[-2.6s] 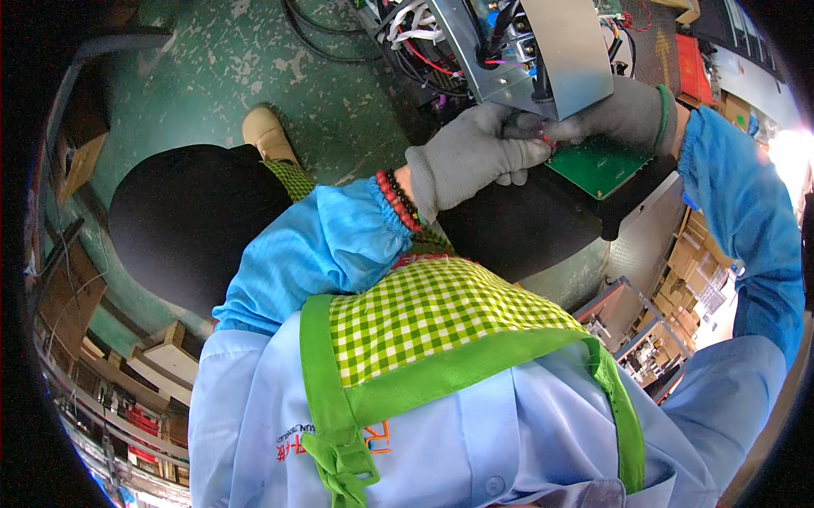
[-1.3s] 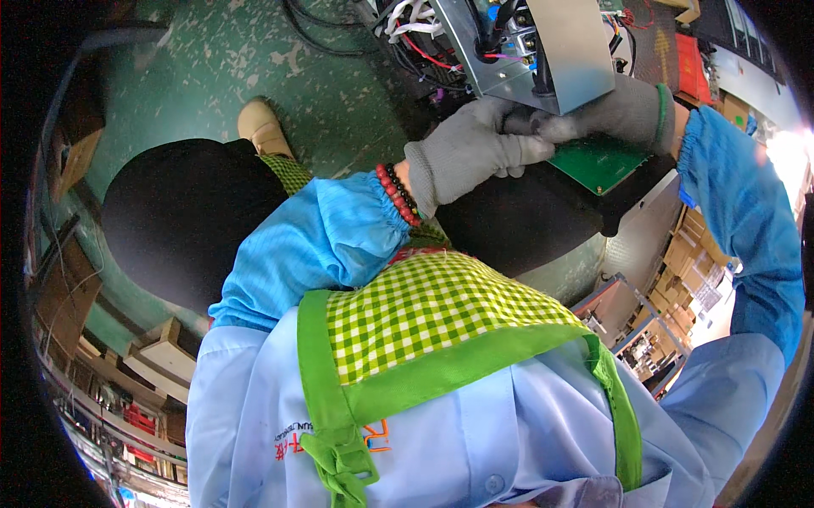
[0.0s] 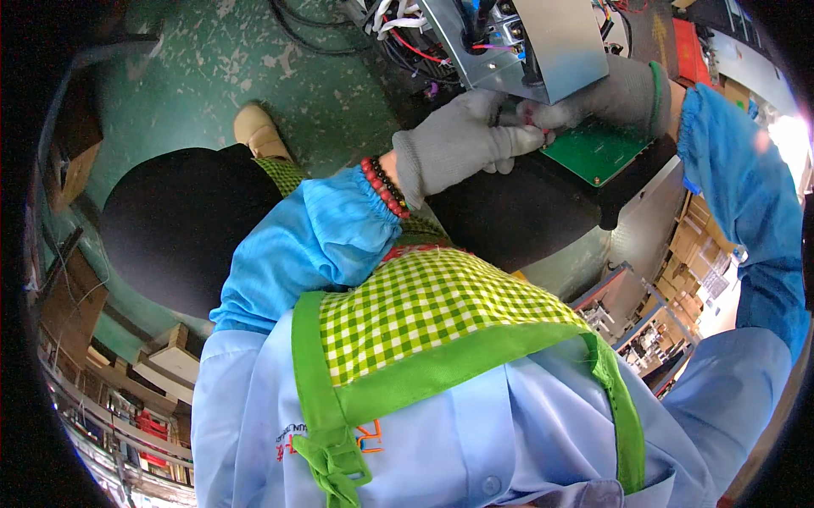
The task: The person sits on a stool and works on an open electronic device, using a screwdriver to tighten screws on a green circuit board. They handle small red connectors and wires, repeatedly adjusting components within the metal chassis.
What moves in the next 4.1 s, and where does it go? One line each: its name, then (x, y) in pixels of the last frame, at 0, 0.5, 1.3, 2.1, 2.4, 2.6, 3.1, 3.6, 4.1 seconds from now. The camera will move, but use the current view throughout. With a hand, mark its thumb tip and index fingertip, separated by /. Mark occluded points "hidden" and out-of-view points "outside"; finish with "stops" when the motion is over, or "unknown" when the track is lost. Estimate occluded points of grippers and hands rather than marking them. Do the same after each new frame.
left hand: (555, 137)/(540, 135) (547, 138)/(542, 118) (548, 137)/(535, 128) (545, 139)/(538, 117) (548, 139)/(539, 121) (553, 139)/(539, 128) (549, 138)/(534, 120) (545, 139)/(539, 117) (549, 139)/(542, 113)
right hand: (536, 128)/(519, 111) (537, 124)/(518, 98) (538, 124)/(517, 101) (547, 128)/(517, 94) (539, 127)/(508, 94) (542, 122)/(519, 99) stops

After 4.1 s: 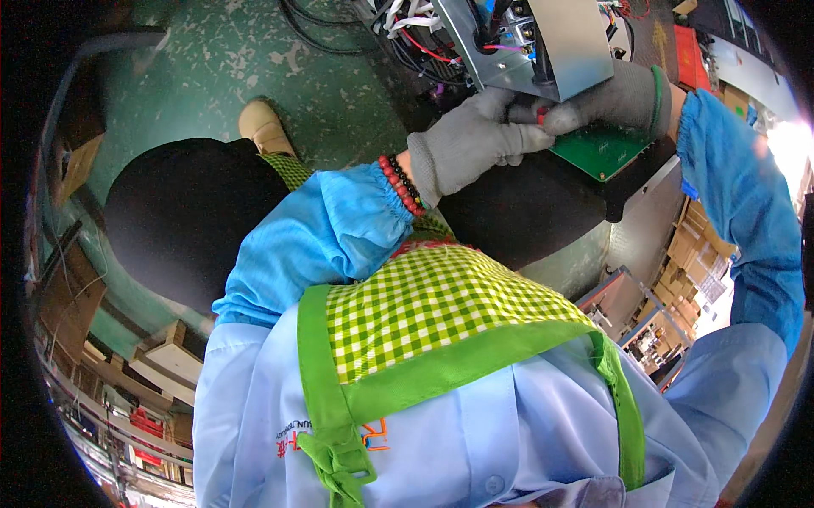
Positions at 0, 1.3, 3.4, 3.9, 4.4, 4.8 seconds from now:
left hand: (557, 139)/(549, 115) (551, 113)/(550, 120) (544, 134)/(536, 125) (546, 129)/(549, 121) stops
right hand: (555, 138)/(524, 99) (555, 141)/(526, 106) (551, 128)/(537, 99) (553, 123)/(534, 93) (553, 122)/(540, 106) (552, 125)/(544, 110)

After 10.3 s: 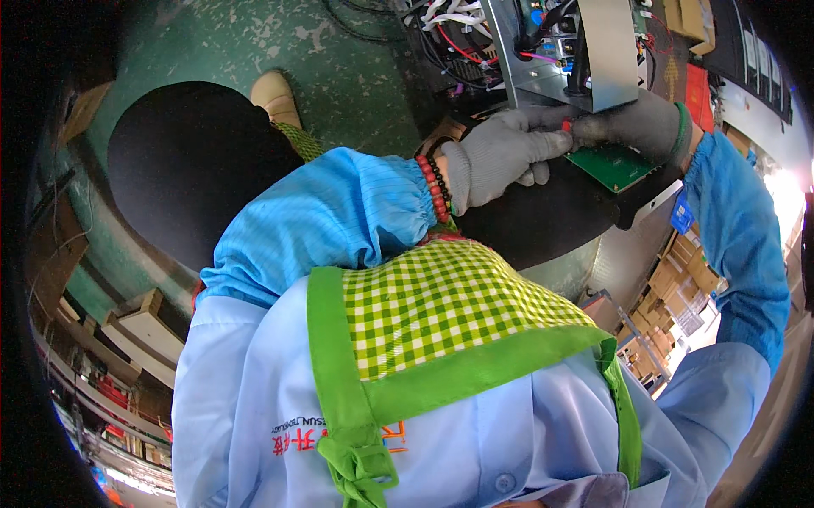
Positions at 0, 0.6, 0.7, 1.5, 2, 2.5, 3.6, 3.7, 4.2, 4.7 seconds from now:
small red-handled screwdriver: (566, 127) (567, 128) (563, 128) (564, 128) (566, 126) (561, 125) (635, 95) (672, 88) (668, 153) (684, 105)
open welding machine chassis: (560, 46) (560, 46) (560, 46) (560, 46) (560, 46) (560, 46) (560, 46) (560, 46) outside (641, 20)
left hand: (572, 143)/(568, 140) (572, 145)/(572, 142) (570, 145)/(569, 141) (566, 141)/(567, 135) (568, 142)/(572, 137) (568, 141)/(569, 134) (500, 107)/(501, 109) (499, 101)/(496, 107) (554, 114)/(552, 113) (546, 115)/(536, 96)
right hand: (572, 137)/(561, 122) (571, 133)/(562, 118) (571, 133)/(559, 120) (568, 137)/(560, 125) (571, 133)/(562, 113) (567, 131)/(564, 123) (647, 102)/(633, 89) (684, 106)/(670, 84) (666, 162)/(673, 146) (731, 123)/(730, 115)

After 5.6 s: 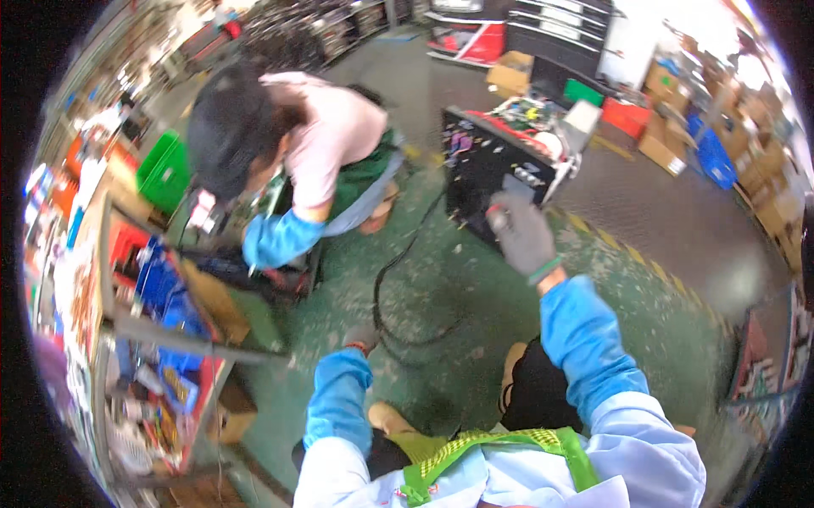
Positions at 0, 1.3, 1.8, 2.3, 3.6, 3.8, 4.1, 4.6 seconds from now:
small red-handled screwdriver: (492, 210) (453, 292) (483, 261) (458, 286) hidden hidden hidden hidden
black power cable: (379, 295) (490, 262) (584, 207) (534, 242) stops
left hand: (397, 329)/(386, 323) (475, 338)/(476, 323) (605, 279)/(612, 250) (461, 350)/(456, 332) (193, 373)/(191, 375) (191, 374)/(191, 374) (182, 370)/(180, 372) (178, 371)/(180, 376)
right hand: (506, 210)/(513, 203) (456, 304)/(455, 286) (479, 272)/(480, 255) (458, 294)/(457, 275) (497, 334)/(502, 320) (492, 331)/(499, 320) (483, 332)/(486, 321) (482, 332)/(485, 322)

